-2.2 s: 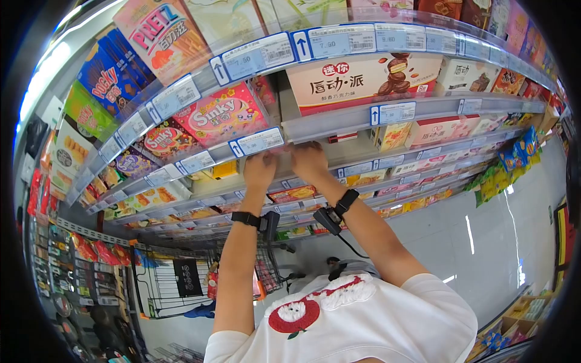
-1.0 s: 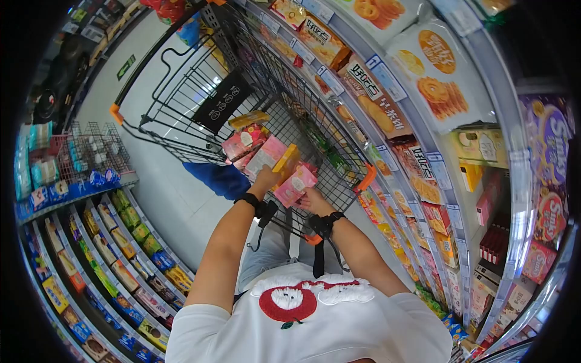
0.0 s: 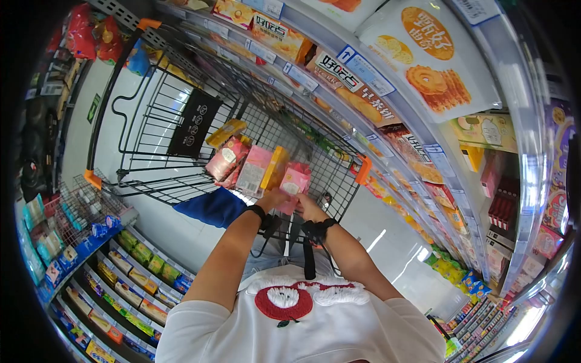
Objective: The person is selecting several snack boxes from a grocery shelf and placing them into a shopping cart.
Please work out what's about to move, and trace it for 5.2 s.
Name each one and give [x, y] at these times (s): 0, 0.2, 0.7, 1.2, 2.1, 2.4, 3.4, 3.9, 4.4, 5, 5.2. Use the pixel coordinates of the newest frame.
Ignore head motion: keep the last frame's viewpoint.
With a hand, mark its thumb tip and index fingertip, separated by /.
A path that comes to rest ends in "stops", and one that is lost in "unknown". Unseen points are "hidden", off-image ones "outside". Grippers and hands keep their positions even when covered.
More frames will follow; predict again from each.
pink snack box: [292, 187] [294, 185] [304, 201] [364, 248] [489, 296] [500, 284] [505, 253] stops
left hand: [289, 198]/[277, 190] [288, 199]/[282, 190] [297, 194]/[300, 193] [336, 217]/[341, 232] [474, 259]/[487, 258] [491, 248]/[503, 242] [495, 224]/[504, 212] [496, 217]/[502, 211] [501, 223]/[504, 214] [498, 215]/[501, 194] [495, 218]/[500, 198]
right hand: [295, 194]/[291, 196] [295, 194]/[292, 197] [315, 188]/[306, 187] [372, 211]/[362, 206] [481, 270]/[493, 270] [492, 253]/[502, 257] [495, 227]/[502, 224] stops

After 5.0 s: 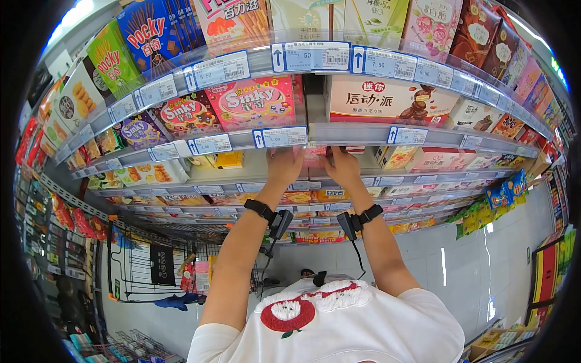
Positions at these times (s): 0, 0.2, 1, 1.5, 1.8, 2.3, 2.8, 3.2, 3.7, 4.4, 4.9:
pink snack box: [314, 157] [315, 156] [319, 152] [320, 154] [319, 157] [318, 159] [314, 159] [317, 158] [318, 154] [319, 153] [326, 149]
left hand: [303, 150]/[290, 138] [305, 154]/[290, 141] [306, 160]/[303, 148] [309, 158]/[305, 150] [309, 157]/[305, 149] [309, 159]/[303, 158] [312, 167]/[304, 160] [314, 167]/[305, 163] [305, 164]/[306, 160] [305, 165]/[310, 158] [299, 162]/[300, 148]
right hand: [322, 158]/[329, 147] [322, 158]/[331, 146] [332, 157]/[341, 146] [337, 152]/[342, 152] [336, 152]/[344, 151] [335, 151]/[343, 152] [333, 152]/[340, 152] [333, 157]/[337, 154] [322, 173]/[331, 154] [317, 171]/[327, 150] [313, 169]/[315, 155]

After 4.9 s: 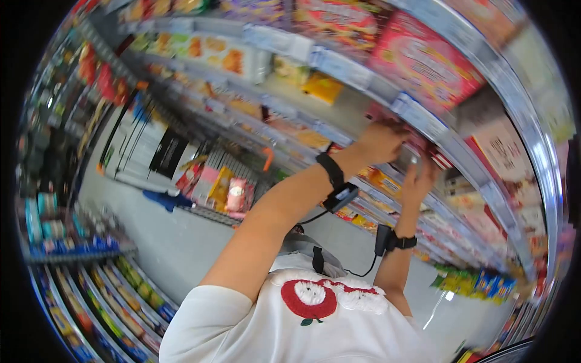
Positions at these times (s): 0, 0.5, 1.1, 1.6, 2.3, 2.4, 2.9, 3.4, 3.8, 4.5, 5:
red snack box: hidden hidden [235, 193] [235, 192] [213, 172] [207, 173] [195, 195] [219, 240] [256, 276] [390, 302] [416, 295]
left hand: [399, 145]/[409, 134] [231, 172]/[230, 166] [231, 200]/[231, 200] [234, 197]/[237, 202] [211, 180]/[214, 180] [200, 181]/[202, 180] [181, 195]/[191, 180] [184, 220]/[215, 211] [238, 276]/[239, 233] [367, 315]/[384, 300] [409, 294]/[426, 292]
right hand: [408, 161]/[418, 150] [242, 173]/[237, 165] [238, 191]/[244, 196] [234, 195]/[235, 196] [218, 176]/[223, 164] [209, 172]/[215, 165] [205, 189]/[195, 187] [240, 253]/[222, 242] [280, 302]/[276, 287] [373, 315]/[398, 293] [418, 283]/[437, 275]

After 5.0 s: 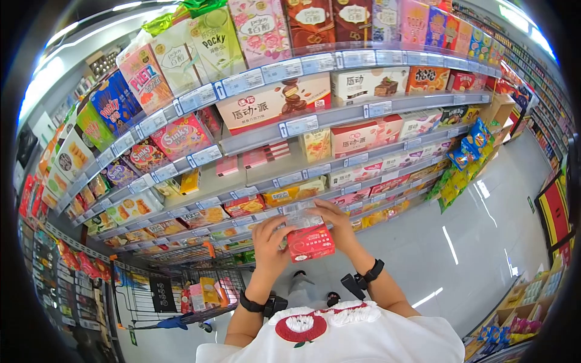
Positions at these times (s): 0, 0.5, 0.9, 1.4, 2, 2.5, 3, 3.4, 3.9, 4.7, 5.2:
red snack box: [309, 238] [277, 176] [282, 159] [279, 162] [275, 162] [280, 164] [280, 163] [279, 162] [277, 163] [279, 161] [279, 157]
left hand: [294, 241]/[293, 229] [257, 179]/[258, 164] [263, 164]/[259, 155] [265, 164]/[260, 156] [265, 162]/[259, 152] [267, 166]/[264, 160] [265, 165]/[263, 158] [265, 165]/[262, 159] [265, 164]/[261, 159] [265, 164]/[261, 157] [266, 162]/[256, 150]
right hand: [314, 230]/[311, 211] [276, 174]/[276, 156] [283, 161]/[284, 155] [278, 159]/[286, 150] [270, 162]/[284, 143] [282, 163]/[291, 146] [283, 161]/[291, 150] [282, 160]/[290, 150] [279, 161]/[288, 150] stops

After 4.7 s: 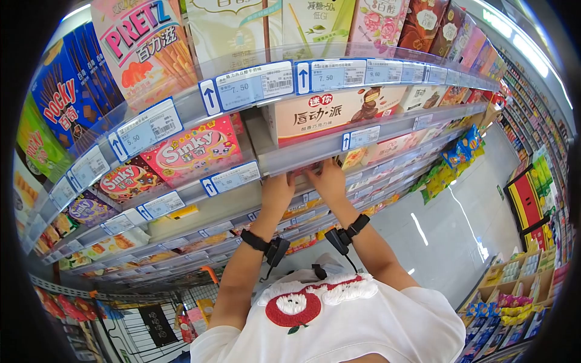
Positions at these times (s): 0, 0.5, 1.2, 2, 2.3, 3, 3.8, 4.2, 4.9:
pink snack box with white label: [197, 319] [197, 319] [197, 319] [197, 319] [197, 319] [199, 322] [201, 320] [189, 328] [185, 356]
left hand: [292, 176]/[286, 167] [297, 174]/[281, 159] [288, 270]/[275, 268] outside outside [190, 333]/[193, 330] [196, 329]/[199, 330] [174, 332]/[177, 336] outside
right hand: [308, 170]/[322, 157] [312, 177]/[324, 154] [312, 247]/[311, 234] outside [194, 347]/[195, 348] [201, 327]/[203, 328] [201, 326]/[208, 328] [188, 329]/[192, 332] outside

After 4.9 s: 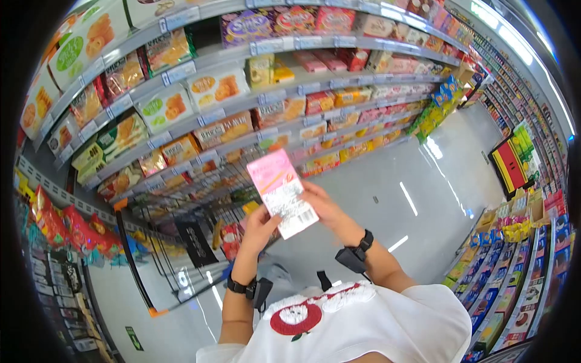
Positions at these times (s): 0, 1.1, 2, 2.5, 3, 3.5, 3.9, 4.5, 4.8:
pink snack box with white label: [282, 193] [385, 206] [410, 141] [387, 118] [340, 72] [321, 68] hidden hidden hidden
left hand: [280, 216]/[281, 209] [390, 231]/[389, 219] [415, 142]/[409, 136] [403, 125]/[396, 121] [345, 72]/[334, 67] [330, 60]/[323, 54] [318, 66]/[313, 60] [313, 69]/[310, 62] [314, 69]/[311, 62]
right hand: [297, 198]/[288, 187] [421, 214]/[404, 197] [425, 134]/[418, 122] [401, 116]/[399, 106] [359, 72]/[354, 63] [331, 58]/[329, 61] [323, 60]/[320, 61] stops

